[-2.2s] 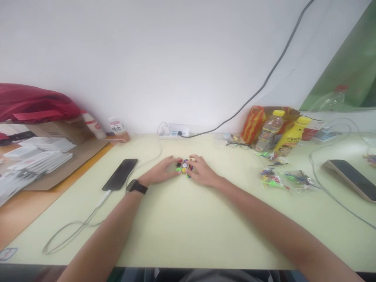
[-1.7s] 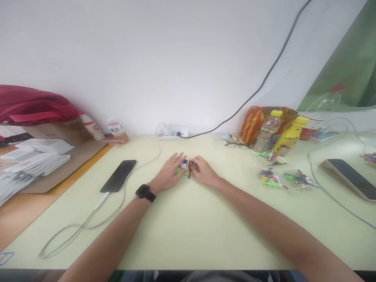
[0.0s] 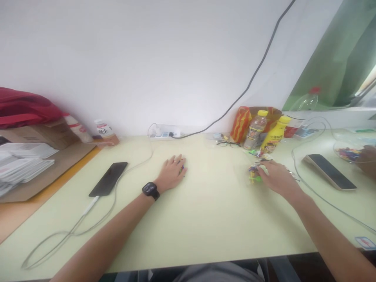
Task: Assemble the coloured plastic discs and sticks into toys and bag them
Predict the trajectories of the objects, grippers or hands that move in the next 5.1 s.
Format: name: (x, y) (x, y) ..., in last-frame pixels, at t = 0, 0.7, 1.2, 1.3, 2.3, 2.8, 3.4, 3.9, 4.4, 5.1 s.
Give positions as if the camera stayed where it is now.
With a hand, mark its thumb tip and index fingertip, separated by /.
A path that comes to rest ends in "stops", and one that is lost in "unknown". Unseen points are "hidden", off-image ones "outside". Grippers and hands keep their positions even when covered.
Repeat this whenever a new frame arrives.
clear plastic bag: (256, 175) (231, 182) (222, 180) (218, 175) (225, 136) (215, 141) (215, 139) (215, 139) hidden hidden
blue plastic disc: hidden (231, 174) (223, 171) (223, 164) (201, 175) hidden hidden hidden (190, 144) (191, 151)
blue plastic stick: hidden (232, 171) (225, 169) (223, 162) (204, 173) (201, 172) (198, 171) (201, 155) (190, 142) (191, 150)
red plastic disc: hidden (239, 180) (228, 176) (228, 168) (214, 177) stops
green plastic disc: hidden (237, 186) (228, 184) (227, 175) (217, 184) stops
left hand: (187, 169)/(187, 161) (206, 178)/(206, 164) (215, 174)/(213, 166) (212, 171)/(208, 165) (206, 177)/(209, 170) (208, 173)/(208, 169) (205, 169)/(208, 167) (203, 158)/(201, 157) (191, 141)/(192, 140) (195, 152)/(195, 151)
right hand: (260, 169)/(260, 167) (246, 171)/(240, 163) (233, 170)/(228, 164) (232, 161)/(226, 154) (236, 131)/(234, 129) (219, 144)/(218, 145) (224, 145)/(223, 142) (225, 144)/(224, 144) (188, 144)/(189, 141) (192, 151)/(191, 147)

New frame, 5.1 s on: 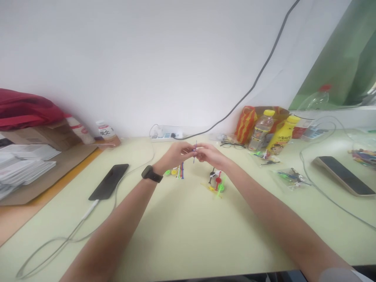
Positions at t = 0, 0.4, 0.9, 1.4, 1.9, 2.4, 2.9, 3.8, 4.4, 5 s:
blue plastic disc: (194, 153) (192, 157) (189, 162) stops
blue plastic stick: (194, 151) (200, 149) (200, 171) stops
black plastic disc: (212, 174) (212, 174) (212, 173) (206, 156) (199, 152) (194, 161) hidden hidden (193, 162) (193, 162)
black plastic stick: (211, 175) (211, 175) (213, 172) (202, 154) (200, 151) (205, 168) (204, 165) stops
white plastic disc: (217, 173) (217, 173) (217, 173) (217, 173) (217, 173) (217, 173) (217, 172) (199, 148) hidden hidden
white plastic stick: (221, 171) (221, 171) (221, 171) (221, 171) (221, 171) (221, 171) (213, 171) (200, 149) (200, 163) hidden
left hand: (198, 154)/(198, 152) (198, 159)/(197, 159) (192, 165)/(190, 164) (196, 153)/(196, 154) (200, 157)/(200, 156) (196, 164)/(197, 163) (201, 167)/(203, 165) (199, 162)/(195, 162) (194, 171)/(196, 162) (192, 168)/(196, 161)
right hand: (195, 152)/(194, 149) (198, 155)/(195, 154) (216, 172)/(210, 172) (210, 161)/(205, 158) (199, 153)/(200, 153) (206, 165)/(205, 161) (218, 175)/(217, 173) (200, 152)/(200, 154) (199, 167)/(198, 161) (222, 184)/(218, 181)

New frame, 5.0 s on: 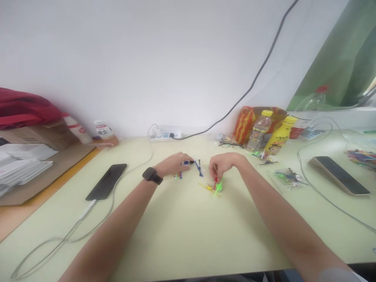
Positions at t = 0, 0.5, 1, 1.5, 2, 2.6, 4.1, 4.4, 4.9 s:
red plastic disc: (216, 178) (206, 155) (194, 153) (190, 165) stops
red plastic stick: (216, 175) (206, 157) (197, 151) (202, 166) stops
yellow plastic disc: (209, 188) (209, 188) (209, 188) (209, 188) (204, 167) (197, 143) (191, 177) (189, 175) (186, 172)
yellow plastic stick: (208, 188) (208, 188) (208, 188) (208, 188) (203, 184) (196, 143) (204, 164) (204, 164) hidden
green plastic disc: (219, 187) (219, 187) (219, 187) (219, 187) (219, 187) (219, 187) (219, 187) (217, 186) (207, 168)
green plastic stick: (217, 190) (217, 190) (217, 190) (217, 190) (217, 190) (217, 190) (217, 190) (215, 190) (216, 182)
left hand: (190, 168)/(194, 161) (195, 155)/(197, 153) (197, 157)/(195, 157) (197, 170)/(195, 171) (196, 170)/(197, 169) (198, 150)/(199, 143) (193, 182)/(193, 178) (188, 178)/(189, 174) (192, 163)/(190, 163)
right hand: (220, 184)/(216, 181) (205, 161)/(206, 160) (197, 155)/(195, 153) (201, 162)/(203, 159) (203, 186)/(204, 185) (197, 141)/(197, 144) (212, 167)/(210, 163) (222, 195)/(216, 185) (214, 185)/(213, 180)

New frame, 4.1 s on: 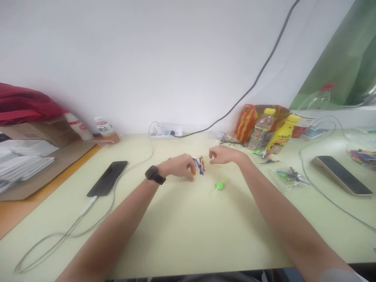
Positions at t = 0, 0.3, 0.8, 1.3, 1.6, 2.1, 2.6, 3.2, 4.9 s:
green plastic disc: (220, 186) (218, 185) (208, 166) (199, 148) (198, 154) (197, 164) (196, 172) hidden hidden
green plastic stick: (219, 187) (216, 188) (217, 180) (201, 145) (203, 148) (207, 159) hidden hidden (196, 170)
left hand: (194, 180)/(194, 175) (188, 176)/(190, 172) (193, 161)/(191, 161) (202, 154)/(201, 151) (197, 161)/(198, 161) (196, 170)/(201, 173) (193, 174)/(198, 175) (195, 170)/(198, 166) (191, 170)/(192, 162)
right hand: (213, 166)/(211, 161) (223, 194)/(216, 183) (215, 183)/(214, 179) (202, 152)/(200, 151) (206, 152)/(202, 152) (205, 161)/(209, 160) (200, 169)/(203, 161) (200, 168)/(200, 163) (209, 160)/(208, 156)

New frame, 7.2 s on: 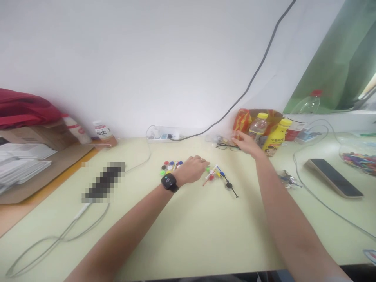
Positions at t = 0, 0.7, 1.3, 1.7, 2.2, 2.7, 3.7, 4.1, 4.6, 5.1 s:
green plastic disc: (208, 168) (202, 159) (200, 149) (198, 157) (196, 166) hidden hidden hidden (198, 166) (198, 166)
green plastic stick: hidden (204, 159) (201, 146) (202, 151) (210, 162) (209, 164) (209, 164) (209, 164) (209, 164) hidden
blue plastic disc: (222, 174) (222, 174) (222, 174) (222, 174) (222, 174) (224, 165) (206, 166) stops
blue plastic stick: (222, 173) (222, 173) (222, 173) (222, 173) (222, 173) (224, 165) (216, 164) stops
white plastic disc: hidden hidden (218, 184) (218, 184) (218, 184) (218, 184) (218, 184) (218, 185) (218, 170) (206, 149)
white plastic stick: hidden hidden (217, 184) (217, 184) (217, 184) (217, 184) (217, 184) (215, 183) (220, 172) (206, 150)
left hand: (205, 170)/(211, 167) (204, 165)/(204, 161) (203, 152)/(202, 152) (202, 158)/(199, 158) (199, 170)/(200, 170) (201, 165)/(203, 161) (208, 169)/(209, 168) (203, 167)/(206, 168) (201, 167)/(205, 164) (206, 156)/(207, 155)
right hand: (231, 139)/(232, 136) (214, 160)/(210, 160) (203, 153)/(200, 152) (201, 156)/(197, 155) (212, 164)/(208, 161) (224, 167)/(223, 166) (218, 165)/(215, 163) (219, 188)/(218, 182) (220, 173)/(217, 172) (205, 155)/(205, 152)

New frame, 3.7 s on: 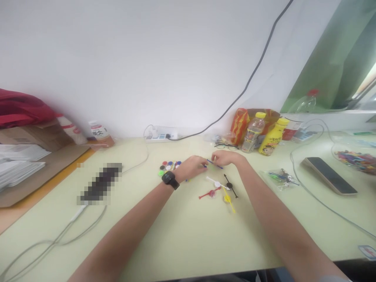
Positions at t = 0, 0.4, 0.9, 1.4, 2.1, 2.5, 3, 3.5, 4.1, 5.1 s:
white plastic disc: (217, 184) (217, 184) (217, 170) (204, 148) (201, 165) (200, 175) (197, 172) (195, 169) stops
white plastic stick: (216, 183) (214, 182) (218, 171) (205, 149) (205, 152) hidden hidden hidden hidden hidden
black plastic disc: (229, 186) (229, 186) (229, 186) (229, 186) (229, 186) (229, 186) (229, 185) (217, 154) (207, 168) (201, 169)
black plastic stick: (230, 186) (230, 186) (230, 186) (230, 186) (230, 186) (230, 186) (229, 183) (219, 156) (215, 159) hidden
left hand: (206, 168)/(208, 168) (202, 167)/(205, 167) (200, 167)/(204, 163) (205, 155)/(206, 155) (203, 163)/(202, 163) (200, 179)/(201, 177) (197, 172)/(199, 166) (209, 159)/(210, 152) (206, 173)/(210, 172) (195, 165)/(199, 160)
right hand: (217, 165)/(214, 163) (218, 187)/(217, 182) (219, 172)/(216, 171) (204, 154)/(204, 151) (206, 158)/(203, 157) (220, 163)/(217, 162) (239, 188)/(228, 186) (220, 157)/(220, 155) (216, 161)/(213, 160) (212, 199)/(211, 191)

